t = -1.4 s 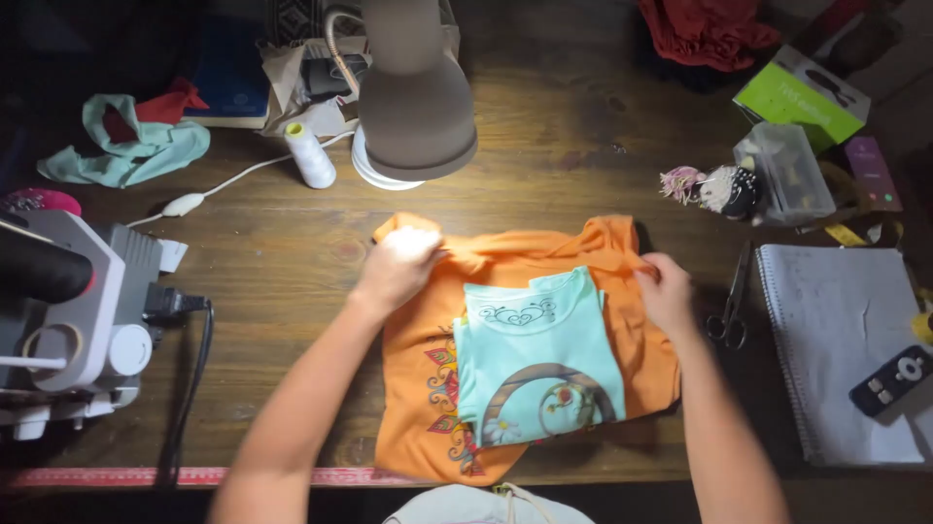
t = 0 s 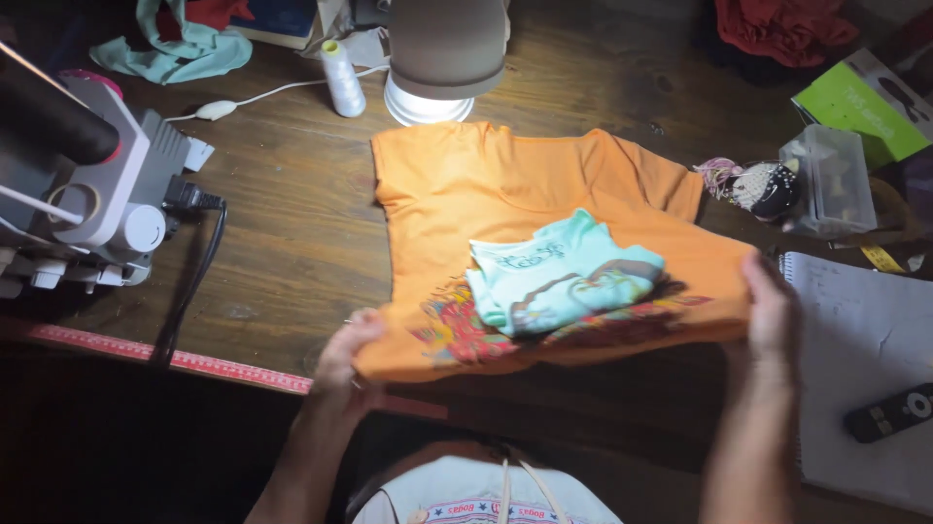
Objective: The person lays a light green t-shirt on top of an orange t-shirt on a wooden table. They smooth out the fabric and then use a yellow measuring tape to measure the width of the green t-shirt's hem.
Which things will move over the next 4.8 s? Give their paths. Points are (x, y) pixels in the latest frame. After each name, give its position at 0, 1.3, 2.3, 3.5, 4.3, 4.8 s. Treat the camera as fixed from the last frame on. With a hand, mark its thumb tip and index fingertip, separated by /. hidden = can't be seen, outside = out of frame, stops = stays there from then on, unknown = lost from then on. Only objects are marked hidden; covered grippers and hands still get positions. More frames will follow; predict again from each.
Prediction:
orange t-shirt with mandala print: (539, 247) (477, 301) (481, 268) (482, 244) (502, 263) (501, 266)
left hand: (380, 327)/(375, 323) (456, 212)/(435, 166) (439, 176)/(426, 135) (437, 279)/(434, 224) (408, 339)/(396, 269) (424, 352)/(416, 278)
right hand: (744, 254)/(734, 250) (673, 301)/(687, 292) (657, 211)/(669, 210) (625, 381)/(623, 381) (692, 418)/(723, 440) (673, 340)/(695, 328)

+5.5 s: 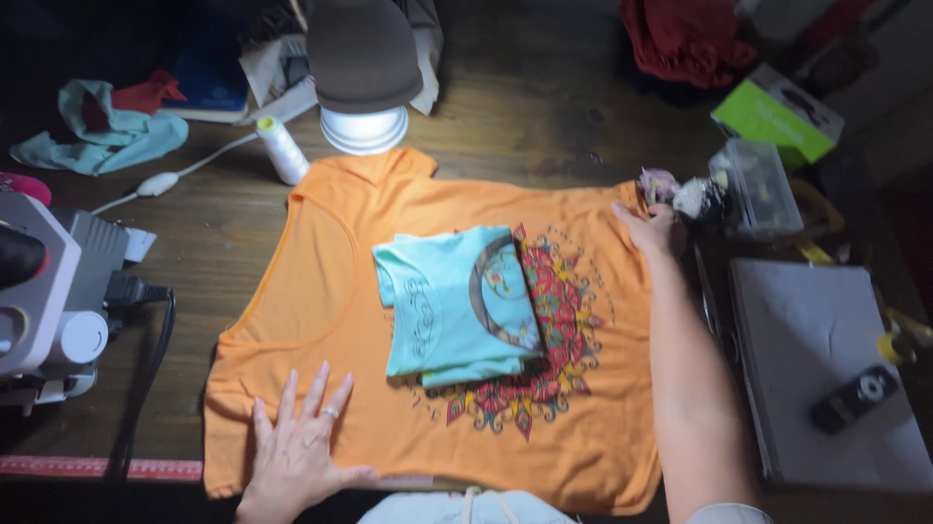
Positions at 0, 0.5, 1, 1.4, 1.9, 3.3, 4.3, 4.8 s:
orange t-shirt with mandala print: (445, 332) (450, 328) (469, 312) (515, 228) stops
light green t-shirt with dreamcatcher print: (459, 306) (459, 306) (459, 306) (469, 284) (470, 293) (447, 357) (462, 343) (480, 340)
left hand: (376, 478)/(349, 378) (426, 209)/(418, 186) (420, 205)/(409, 179) (410, 318)/(399, 303) (435, 343)/(439, 340) (298, 332)/(289, 324) (291, 342)/(276, 344) (298, 344)/(286, 351)
right hand: (615, 206)/(648, 212) (634, 161)/(646, 159) (591, 208)/(608, 180) (452, 364)/(449, 326) (399, 284)/(404, 246) (430, 189)/(420, 181) (770, 163)/(831, 172) unknown

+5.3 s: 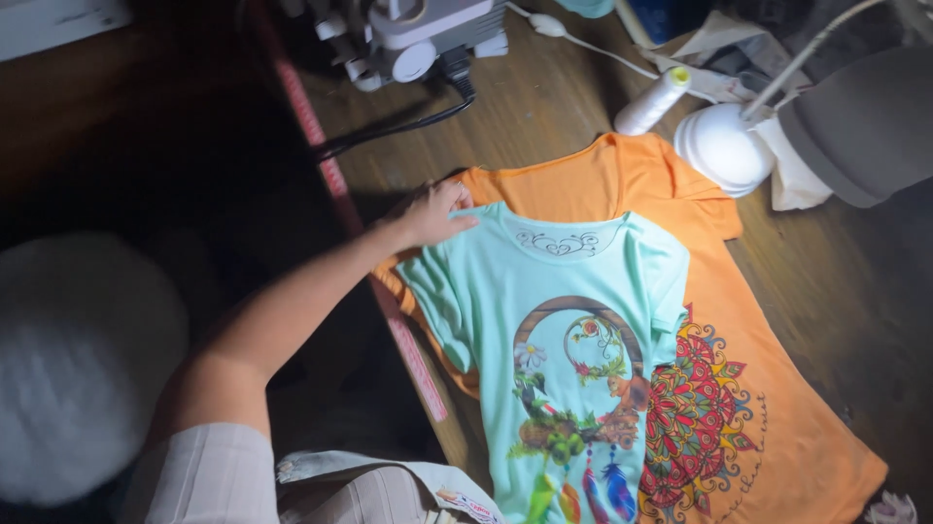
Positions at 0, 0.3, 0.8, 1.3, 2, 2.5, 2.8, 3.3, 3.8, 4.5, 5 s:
orange t-shirt with mandala print: (700, 349) (700, 349) (700, 349) (700, 349) (700, 349) (700, 349) (700, 349) (693, 385) (684, 412) (724, 303) (754, 322)
light green t-shirt with dreamcatcher print: (561, 371) (541, 336) (575, 300) (529, 242) (551, 261) (545, 267) (539, 254) (555, 270) (556, 288) (560, 268) (561, 282)
white thread spool: (652, 102) (652, 102) (652, 102) (653, 76) (586, 45) stops
left hand: (476, 220)/(469, 213) (462, 233)/(460, 220) (474, 205)/(476, 215) (450, 193)/(450, 180) (493, 230)/(499, 230) (450, 192)/(444, 185) (441, 190)/(438, 182) (560, 220)/(570, 192) (625, 241)/(641, 207) (712, 141)/(724, 125) (655, 213)/(658, 201)
right hand: (880, 407)/(897, 411) (687, 283)/(699, 288) (835, 257)/(860, 254) (632, 78)/(658, 69) (659, 169)/(669, 158) (669, 144)/(675, 131) (652, 136)/(660, 125) (758, 318)/(769, 310) (760, 431)/(763, 433) (733, 234)/(744, 228) (704, 317)/(711, 316)

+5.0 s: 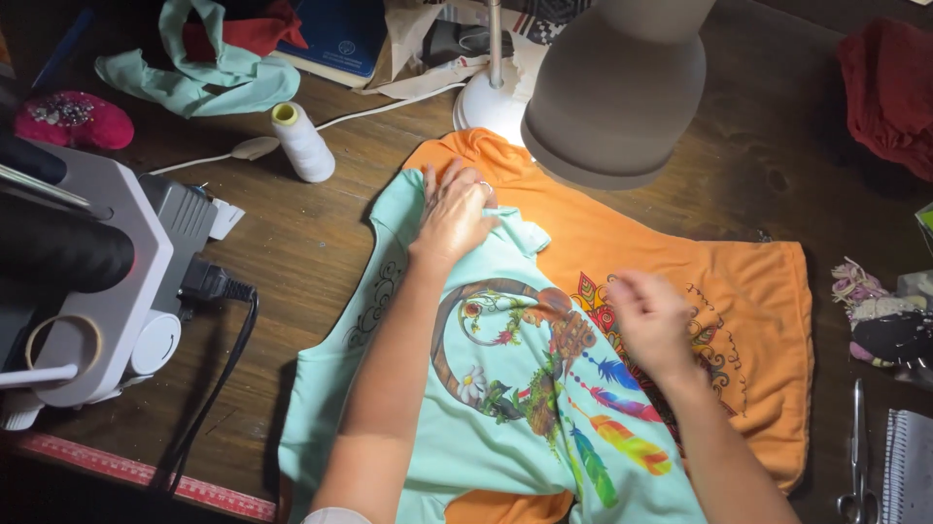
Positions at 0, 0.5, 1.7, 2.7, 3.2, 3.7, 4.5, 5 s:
orange t-shirt with mandala print: (627, 306) (627, 306) (627, 306) (627, 306) (627, 306) (627, 306) (627, 306) (809, 427)
light green t-shirt with dreamcatcher print: (481, 371) (494, 363) (509, 347) (514, 351) (530, 334) (545, 336) (563, 364) (541, 376)
left hand: (498, 225)/(492, 211) (495, 156)/(491, 155) (535, 228)/(523, 191) (522, 197)/(527, 191) (549, 195)/(553, 185) (607, 247)/(605, 199) (624, 276)/(604, 205) (525, 393)/(534, 325)
right hand: (611, 286)/(615, 277) (698, 464)/(667, 424) (713, 434)/(704, 453) (676, 343)/(693, 318) (736, 261)/(752, 248) (776, 275)/(788, 272) outside (723, 507)/(758, 515)

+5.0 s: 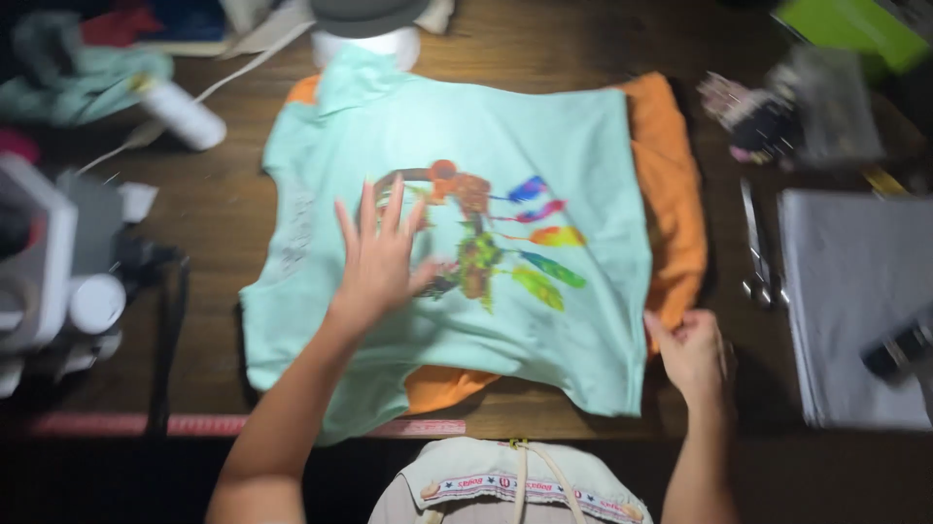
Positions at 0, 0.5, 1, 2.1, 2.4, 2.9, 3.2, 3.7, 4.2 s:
orange t-shirt with mandala print: (671, 211) (666, 242) (682, 278) stops
light green t-shirt with dreamcatcher print: (445, 247) (437, 260) (441, 272) (441, 272) (447, 276) (455, 252) (467, 259) (476, 259) (477, 261)
left hand: (438, 267)/(422, 203) (376, 422)/(353, 335) (358, 431)/(344, 430) (346, 460)/(340, 432) (350, 431)/(347, 430) (389, 443)/(374, 429) (617, 307)/(643, 298) (615, 272)/(632, 250) (650, 248)/(673, 199)
right hand: (648, 319)/(684, 319) (690, 330)/(718, 337) (601, 409)/(627, 407) (641, 378)/(653, 388) (623, 413)/(632, 426) (615, 428)/(639, 409) (618, 428)/(638, 414) (617, 434)/(636, 423) (624, 424)/(648, 419)

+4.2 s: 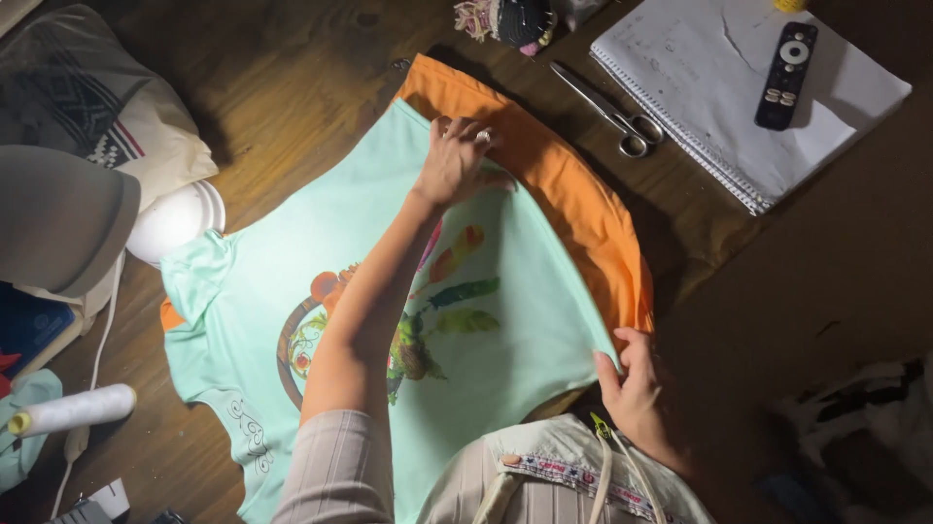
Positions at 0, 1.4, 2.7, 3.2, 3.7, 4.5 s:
orange t-shirt with mandala print: (561, 182) (561, 182) (591, 229) (592, 229) (563, 207) (563, 207)
light green t-shirt with dreamcatcher print: (394, 320) (379, 305) (395, 329) (381, 346) stops
left hand: (516, 192)/(500, 139) (395, 66)/(390, 71) (591, 350)/(572, 261) (593, 363)/(581, 286) (630, 394)/(602, 311) (656, 298)/(575, 251)
right hand: (602, 356)/(619, 336) (502, 324)/(537, 252) (694, 351)/(697, 343) (684, 347)/(696, 330) (581, 293)/(573, 280) (417, 176)/(399, 123)

